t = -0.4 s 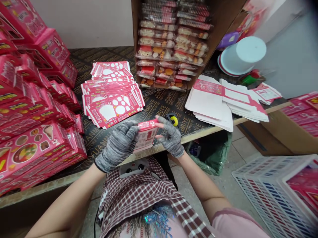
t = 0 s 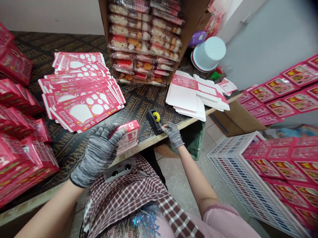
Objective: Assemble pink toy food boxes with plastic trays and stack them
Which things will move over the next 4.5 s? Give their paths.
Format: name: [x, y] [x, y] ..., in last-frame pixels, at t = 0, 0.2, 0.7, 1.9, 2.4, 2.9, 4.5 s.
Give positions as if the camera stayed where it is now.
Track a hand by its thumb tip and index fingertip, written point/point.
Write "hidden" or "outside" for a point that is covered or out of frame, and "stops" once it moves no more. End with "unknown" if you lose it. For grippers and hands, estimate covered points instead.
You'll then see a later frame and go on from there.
pink toy food box: [127, 136] [128, 138] [129, 136] [123, 138] [129, 124] [117, 133] [129, 137]
left hand: [117, 140]/[127, 131] [120, 142]/[127, 136] [121, 140]/[126, 133] [119, 131]/[115, 127] [111, 136]/[113, 130] unknown
right hand: [163, 127]/[164, 128] [161, 126]/[163, 128] [164, 132]/[166, 135] [129, 154]/[124, 164] [151, 105]/[143, 105] [129, 114]/[122, 105] [159, 127]/[162, 128]

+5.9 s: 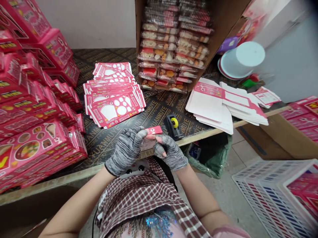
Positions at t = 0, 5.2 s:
pink toy food box: [151, 137] outside
right hand: [157, 138]/[146, 140] [83, 153]/[80, 150]

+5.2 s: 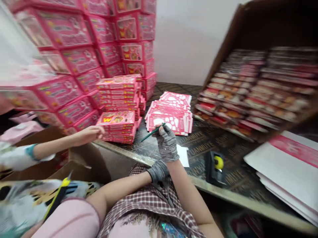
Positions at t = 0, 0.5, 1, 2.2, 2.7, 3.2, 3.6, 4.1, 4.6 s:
dark green pencil: [152, 134] [171, 145] [165, 150] hidden hidden hidden hidden hidden outside
right hand: [160, 127]/[156, 127] [175, 138]/[172, 139] [165, 142]/[169, 147] unknown

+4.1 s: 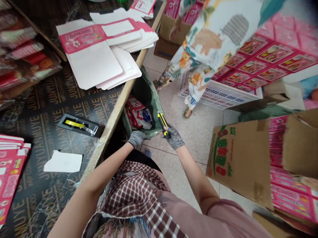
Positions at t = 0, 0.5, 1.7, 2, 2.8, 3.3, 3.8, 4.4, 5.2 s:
dark green pencil: hidden [133, 130] [134, 135] [135, 137] [133, 137] stops
black and yellow utility knife: [163, 124] [159, 126] [152, 137] [147, 140] [145, 142] [145, 143] [145, 142] [147, 141] [144, 144]
left hand: [148, 137]/[146, 133] [133, 132]/[138, 132] [135, 136]/[136, 134] [137, 136]/[138, 137] [137, 137]/[135, 140] [138, 137]/[135, 140] [138, 137]/[133, 143] [137, 138]/[136, 140] [138, 139]/[134, 143]
right hand: [163, 126]/[162, 123] [156, 135]/[156, 124] [146, 139]/[146, 138] [142, 144]/[143, 138] [140, 146]/[141, 141] [140, 146]/[143, 141] [141, 146]/[144, 139] [142, 145]/[143, 139] [140, 148]/[143, 142]

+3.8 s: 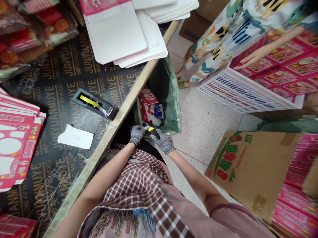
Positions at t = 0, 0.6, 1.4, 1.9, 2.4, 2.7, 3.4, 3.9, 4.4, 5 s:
black and yellow utility knife: [154, 132] [156, 131] [153, 134] [155, 131] [156, 131] [155, 132] [154, 133] [160, 129] [157, 131] [155, 132]

